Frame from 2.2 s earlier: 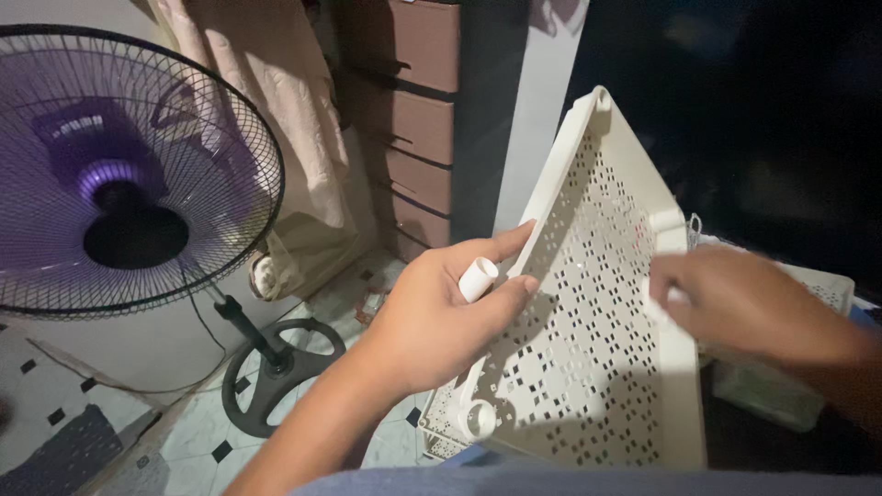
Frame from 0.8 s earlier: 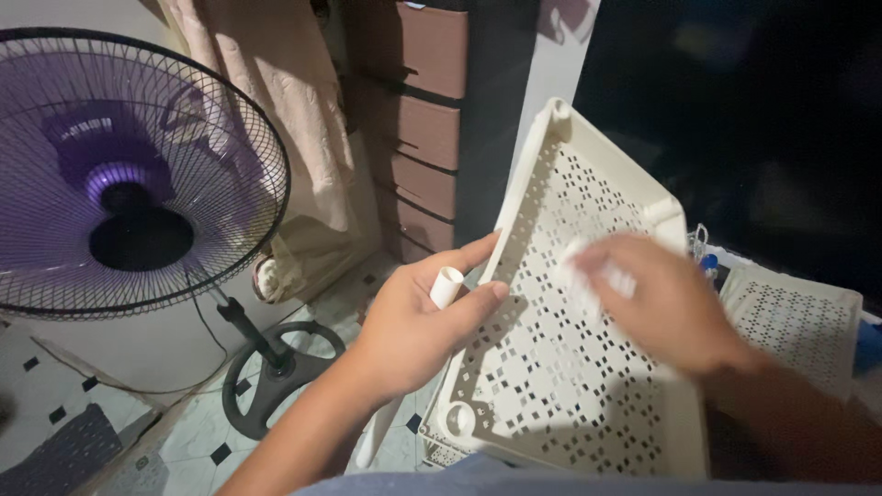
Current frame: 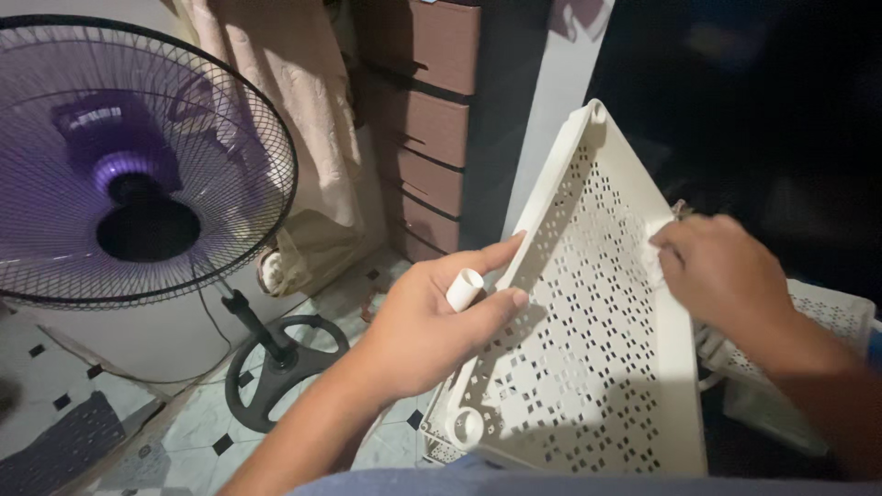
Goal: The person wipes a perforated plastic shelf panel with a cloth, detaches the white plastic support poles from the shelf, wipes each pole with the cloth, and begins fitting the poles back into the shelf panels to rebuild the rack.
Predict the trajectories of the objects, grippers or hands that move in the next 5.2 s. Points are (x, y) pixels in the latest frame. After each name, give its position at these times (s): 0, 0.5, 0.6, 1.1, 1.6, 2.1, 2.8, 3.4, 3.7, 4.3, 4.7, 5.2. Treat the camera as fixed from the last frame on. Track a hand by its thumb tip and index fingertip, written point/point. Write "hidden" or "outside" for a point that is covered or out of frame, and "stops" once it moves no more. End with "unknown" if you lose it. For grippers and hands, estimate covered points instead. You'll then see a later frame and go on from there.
white perforated plastic shelf panel: (586, 317) (591, 283) (590, 276) (583, 230) (517, 266) (481, 198) (504, 301) (495, 312) (499, 325) (533, 302) (500, 322) (491, 333)
crumpled white cloth: (653, 259) (805, 210) (789, 205) (759, 143) (604, 265) (633, 197) (513, 268) (515, 253) (513, 267) (621, 210) (528, 213) (510, 241)
white plastic support pole: (455, 300) (402, 373) (401, 367) (381, 369) (427, 348) (364, 367) hidden hidden hidden hidden hidden hidden
left hand: (519, 301)/(531, 246) (485, 270)/(491, 224) (476, 257)/(481, 211) (475, 252)/(472, 194) (461, 166)/(481, 187) (478, 189)/(482, 182) (488, 221)/(489, 262) (488, 263)/(487, 267) (499, 274)/(494, 277) (492, 255)/(481, 289) (476, 211)/(478, 257) (464, 222)/(472, 266)
right hand: (662, 251)/(655, 247) (795, 208)/(767, 199) (803, 211)/(774, 202) (727, 152)/(717, 128) (572, 306)/(604, 238) (611, 216)/(596, 187) (531, 257)/(508, 232) (536, 252)/(512, 232) (531, 273)/(510, 253) (602, 187)/(590, 184) (534, 236)/(519, 213) (536, 251)/(508, 235)

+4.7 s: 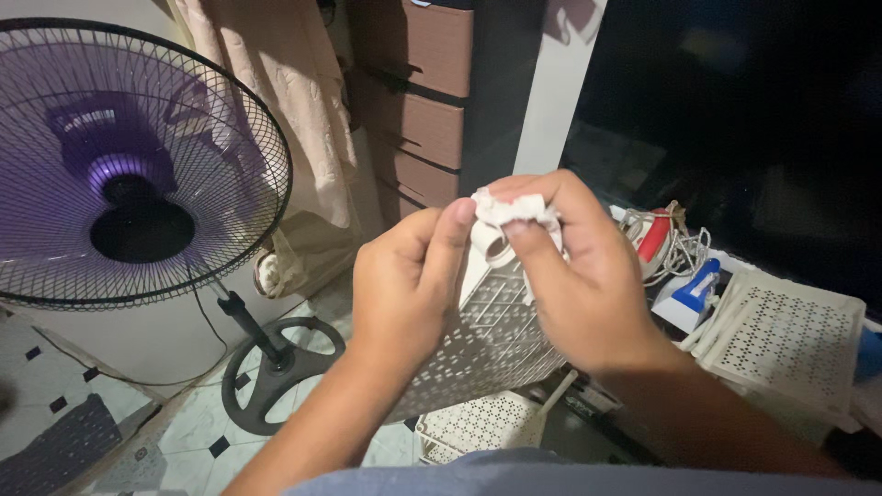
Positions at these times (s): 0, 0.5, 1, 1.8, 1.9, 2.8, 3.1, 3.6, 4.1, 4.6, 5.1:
white perforated plastic shelf panel: (489, 320) (480, 330) (482, 300) (484, 303) (504, 312) (477, 309) (489, 301) (502, 340) (543, 349) (530, 341) (504, 317)
crumpled white cloth: (515, 212) (498, 240) (571, 220) (546, 218) (596, 213) (650, 221) (696, 218) (597, 209) (649, 184) (622, 240) (588, 233)
left hand: (464, 211)/(467, 256) (452, 222)/(462, 265) (440, 210)/(442, 261) (440, 186)/(461, 232) (411, 172)/(448, 217) (307, 136)/(369, 193) (269, 144)/(344, 206) (487, 257)/(470, 269) (520, 242)/(504, 286) (473, 231)/(474, 280) (439, 229)/(455, 274)
right hand: (521, 235)/(507, 213) (524, 250)/(497, 234) (559, 222)/(548, 219) (551, 231)/(537, 219) (591, 216)/(574, 201) (647, 220)/(635, 220) (695, 199)/(675, 197) (597, 191)/(580, 205) (659, 153)/(635, 162) (604, 237)/(600, 242) (574, 227)/(569, 222)

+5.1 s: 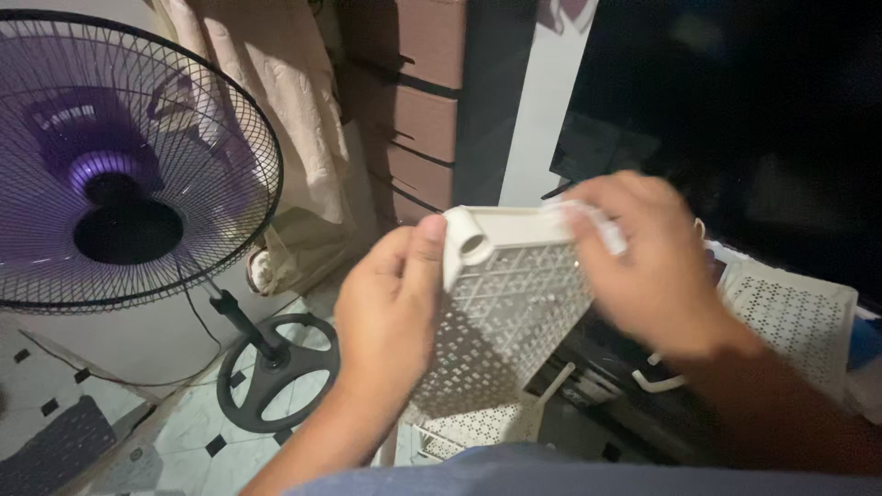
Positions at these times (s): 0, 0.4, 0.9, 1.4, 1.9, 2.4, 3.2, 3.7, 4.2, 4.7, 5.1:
white perforated plastic shelf panel: (503, 310) (482, 298) (479, 305) (483, 318) (486, 306) (537, 311) (541, 312) (513, 298) (535, 287) (536, 284) (503, 295)
crumpled white cloth: (587, 223) (519, 229) (525, 238) (527, 237) (645, 246) (688, 290) (585, 238) (573, 244) (670, 220) (677, 209) (572, 243)
white plastic support pole: hidden hidden hidden hidden (378, 399) (394, 385) (392, 403) (379, 401) (386, 401) (385, 397) (366, 402)
left hand: (436, 222)/(453, 267) (437, 231)/(447, 264) (453, 230)/(453, 267) (456, 233)/(454, 281) (403, 213)/(417, 268) (377, 201)/(411, 258) (484, 238)/(486, 287) (459, 242)/(467, 284) (445, 238)/(460, 280) (429, 236)/(439, 286) (430, 242)/(441, 290)
right hand: (573, 217)/(568, 213) (522, 237)/(519, 232) (519, 243)/(519, 235) (524, 246)/(523, 238) (651, 225)/(636, 223) (671, 220)/(646, 213) (575, 240)/(571, 242) (559, 245)/(564, 247) (654, 214)/(652, 219) (664, 207)/(658, 216) (568, 247)/(573, 249)

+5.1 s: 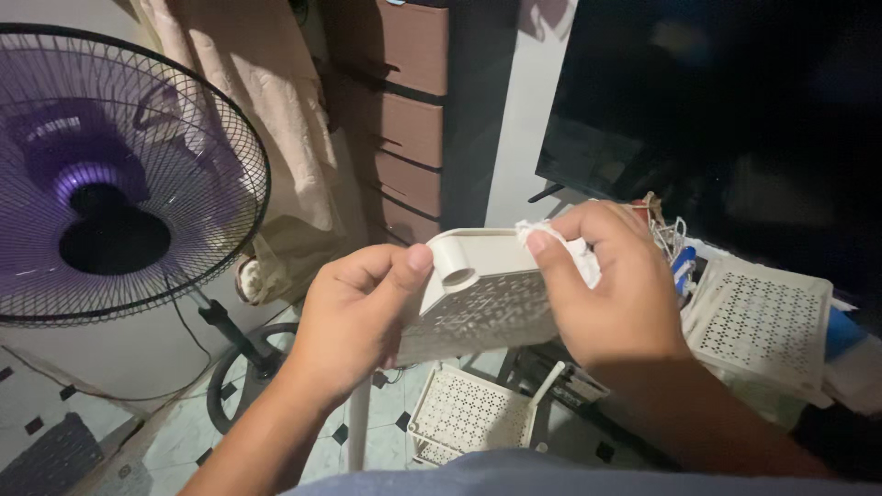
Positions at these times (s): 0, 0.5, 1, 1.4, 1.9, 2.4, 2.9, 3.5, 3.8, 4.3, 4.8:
white perforated plastic shelf panel: (493, 300) (514, 299) (542, 310) (512, 334) (547, 301) (573, 304) (553, 302) (528, 314) (504, 335) (509, 324) (520, 318)
crumpled white cloth: (562, 248) (608, 244) (672, 249) (533, 274) (716, 274) (754, 265) (653, 190) (628, 221) (528, 237) (572, 235) (640, 234)
white plastic support pole: (358, 408) (381, 411) (390, 416) (409, 438) (383, 411) (323, 405) (354, 416) (397, 430) (405, 454) (406, 440) (397, 434)
left hand: (421, 248)/(433, 295) (452, 252)/(455, 302) (446, 262)/(458, 302) (466, 271)/(464, 320) (435, 244)/(433, 299) (414, 269)/(424, 312) (485, 268)/(462, 313) (461, 235)/(473, 285) (469, 254)/(481, 301) (459, 247)/(472, 296) (463, 249)/(470, 302)
right hand: (558, 253)/(563, 254) (591, 232)/(593, 235) (656, 238)/(657, 247) (519, 284)/(529, 280) (717, 248)/(708, 245) (745, 221)/(727, 203) (627, 185)/(629, 181) (639, 222)/(634, 217) (545, 250)/(538, 245) (569, 232)/(562, 221) (630, 234)/(627, 230)

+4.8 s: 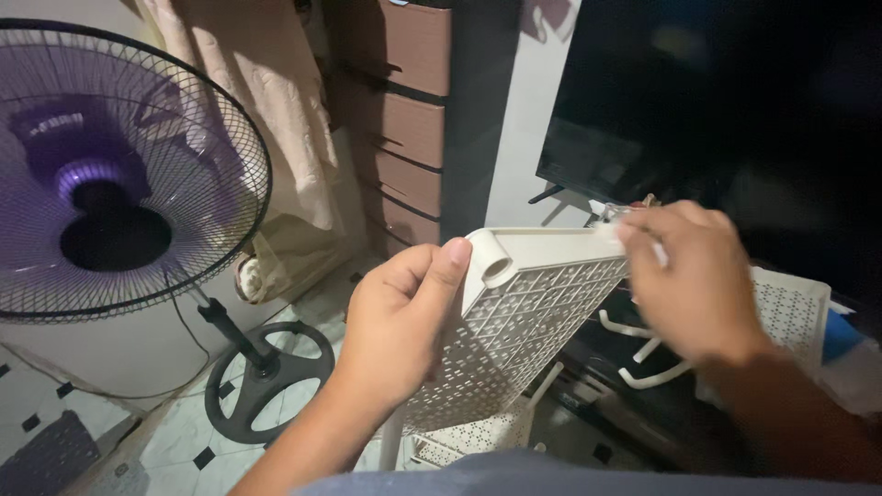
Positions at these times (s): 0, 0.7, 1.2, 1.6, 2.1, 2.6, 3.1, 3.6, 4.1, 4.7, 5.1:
white perforated plastic shelf panel: (513, 320) (491, 346) (483, 351) (504, 340) (501, 330) (528, 307) (547, 302) (541, 306) (543, 318) (532, 323) (528, 326)
crumpled white cloth: (631, 234) (514, 245) (523, 265) (608, 235) (606, 237) (675, 273) (674, 254) (640, 186) (580, 177) (529, 222) (525, 222)
white plastic support pole: (391, 438) (407, 447) (404, 452) (403, 444) (399, 436) (400, 409) (377, 404) (354, 399) (380, 421) stops
left hand: (455, 251)/(463, 304) (448, 251)/(466, 295) (430, 259)/(462, 298) (428, 262)/(456, 302) (420, 252)/(446, 297) (380, 218)/(434, 263) (426, 237)/(424, 249) (488, 226)/(490, 276) (453, 209)/(479, 256) (450, 216)/(476, 261) (449, 219)/(477, 264)
right hand: (621, 234)/(618, 230) (524, 254)/(517, 244) (519, 262)/(512, 248) (590, 227)/(588, 222) (588, 232)/(586, 223) (668, 215)/(632, 199) (661, 182)/(635, 187) (642, 153)/(623, 150) (547, 174)/(548, 164) (507, 217)/(508, 208) (504, 219)/(507, 213)

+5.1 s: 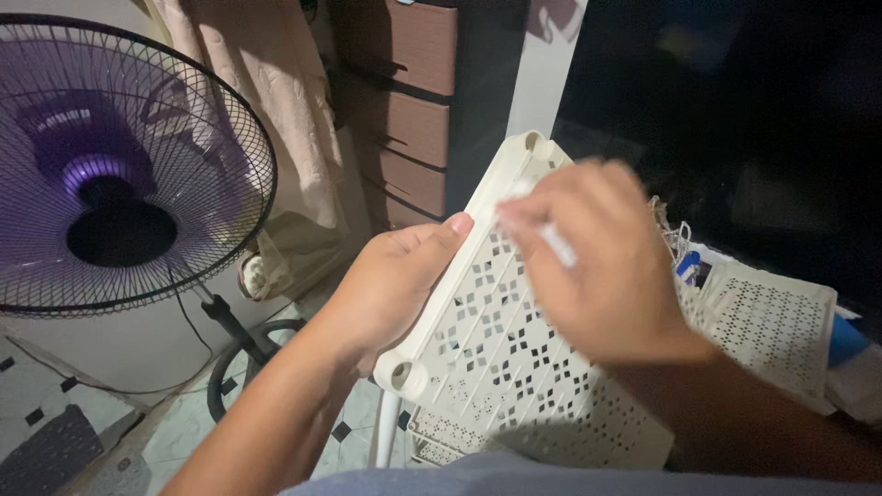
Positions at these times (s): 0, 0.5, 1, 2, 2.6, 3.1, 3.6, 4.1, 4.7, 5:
white perforated plastic shelf panel: (537, 328) (535, 326) (543, 322) (548, 321) (548, 323) (538, 296) (517, 274) (545, 200) (511, 141) (505, 137)
crumpled white cloth: (537, 223) (518, 229) (556, 204) (543, 173) (544, 168) (664, 162) (596, 179) (733, 126) (695, 103) (554, 157)
white plastic support pole: (386, 419) (386, 421) (390, 423) (393, 427) (390, 426) (381, 424) (383, 424) (425, 407) (471, 378) (479, 372)
left hand: (460, 219)/(487, 265) (456, 218)/(483, 261) (462, 223)/(492, 264) (468, 229)/(492, 272) (465, 230)/(489, 274) (452, 223)/(481, 263) (440, 212)/(466, 252) (340, 144)/(410, 169) (254, 54)/(406, 69) (270, 61)/(410, 79)
right hand: (516, 219)/(519, 213) (501, 239)/(502, 226) (530, 201)/(532, 198) (553, 185)/(545, 174) (544, 178)/(544, 170) (656, 119)/(654, 114) (602, 154)/(572, 141) (746, 107)/(755, 84) (682, 101)/(697, 69) (579, 154)/(565, 124)

